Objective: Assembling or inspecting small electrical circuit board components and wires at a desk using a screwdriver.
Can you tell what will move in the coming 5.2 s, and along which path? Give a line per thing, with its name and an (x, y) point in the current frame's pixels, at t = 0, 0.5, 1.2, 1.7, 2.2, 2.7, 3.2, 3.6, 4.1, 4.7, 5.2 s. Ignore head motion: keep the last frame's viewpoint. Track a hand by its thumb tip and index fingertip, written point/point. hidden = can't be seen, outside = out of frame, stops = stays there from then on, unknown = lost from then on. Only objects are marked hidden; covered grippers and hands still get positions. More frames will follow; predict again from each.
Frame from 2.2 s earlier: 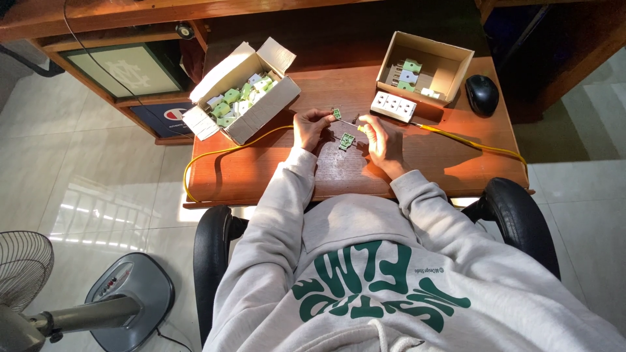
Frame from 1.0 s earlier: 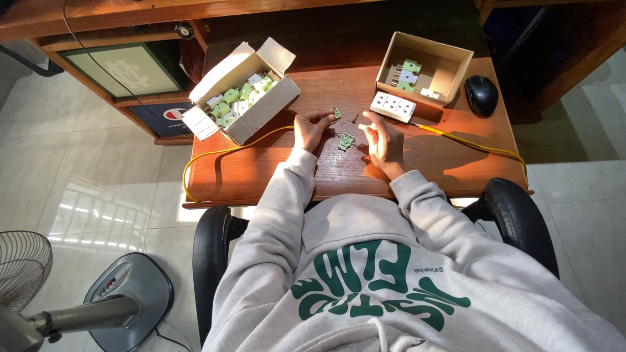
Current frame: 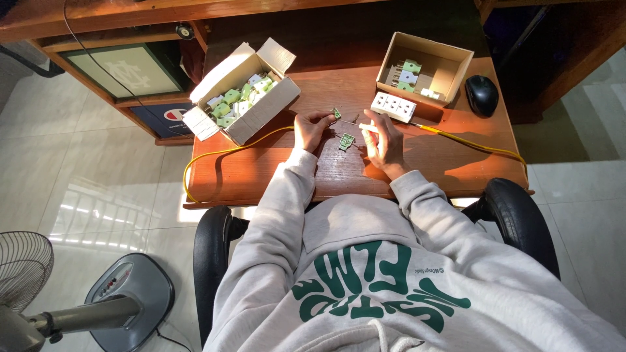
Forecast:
left hand: (338, 115)/(335, 111) (337, 115)/(335, 110) (334, 118)/(330, 98) (332, 102)/(334, 92) (334, 125)/(342, 115) (342, 124)/(342, 122) (341, 118)/(340, 114) (336, 119)/(340, 116) (340, 122)/(339, 114) stops
right hand: (365, 128)/(364, 111) (365, 126)/(364, 111) (372, 123)/(373, 107) (376, 119)/(376, 106) (375, 121)/(376, 108) (373, 121)/(374, 108) (368, 124)/(367, 124) (367, 123)/(366, 122) (368, 123)/(372, 117) (367, 121)/(377, 120) (366, 121)/(378, 119)

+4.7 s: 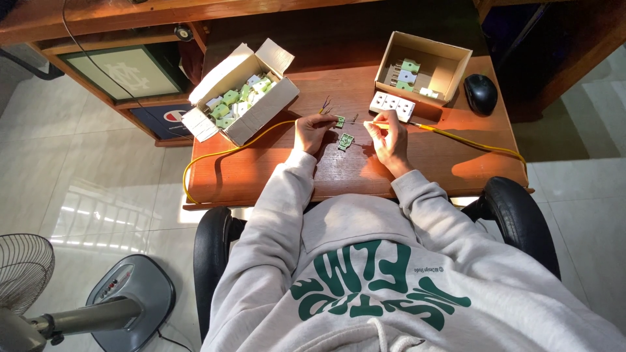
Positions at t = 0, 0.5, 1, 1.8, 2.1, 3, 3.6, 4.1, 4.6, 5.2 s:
orange-handled screwdriver: (369, 123) (369, 123) (369, 124) (369, 124) (368, 124) (369, 124) (369, 125) (380, 117) (380, 117) (372, 123)
left hand: (339, 123)/(338, 116) (340, 124)/(339, 117) (339, 124)/(339, 117) (339, 124)/(339, 117) (339, 124)/(339, 117) (339, 124)/(339, 118) (337, 124)/(337, 118) (349, 126)/(348, 119) (356, 125)/(355, 123) (343, 118)/(345, 118)
right hand: (366, 121)/(377, 120) (366, 122)/(377, 119) (365, 123)/(376, 118) (365, 122)/(375, 119) (367, 120)/(374, 119) (364, 123)/(375, 120) (363, 124)/(374, 127) (382, 113)/(388, 117) (383, 112)/(389, 117) (372, 119)/(377, 122)

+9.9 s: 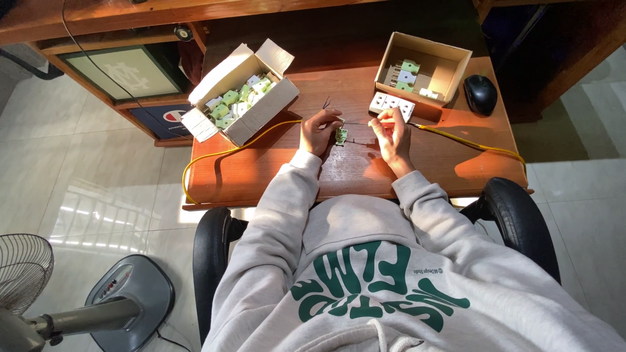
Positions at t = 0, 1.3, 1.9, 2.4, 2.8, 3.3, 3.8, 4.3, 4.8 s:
orange-handled screwdriver: (373, 123) (372, 124) (372, 119) (353, 112) stops
right hand: (371, 117)/(378, 120) (371, 120)/(378, 120) (375, 121)/(372, 115) (371, 128)/(370, 118) (349, 132)/(345, 123) (356, 121)/(358, 114) (356, 119)/(353, 118) (356, 117)/(349, 123) (355, 119)/(346, 118)

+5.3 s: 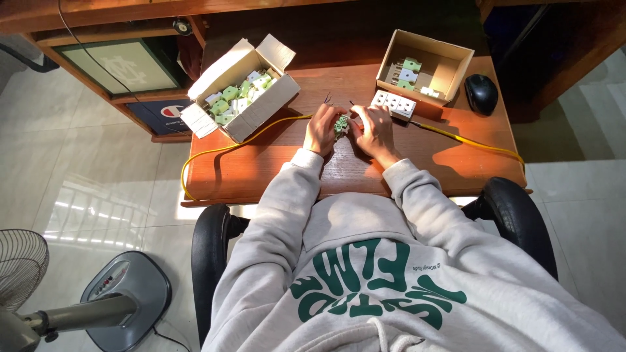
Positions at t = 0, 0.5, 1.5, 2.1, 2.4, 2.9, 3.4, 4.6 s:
right hand: (345, 119)/(351, 109) (350, 118)/(351, 116) (362, 117)/(353, 118) (356, 114)/(353, 114) (357, 116)/(352, 118) (361, 119)/(352, 120) (360, 119)/(349, 122) (358, 120)/(346, 123)

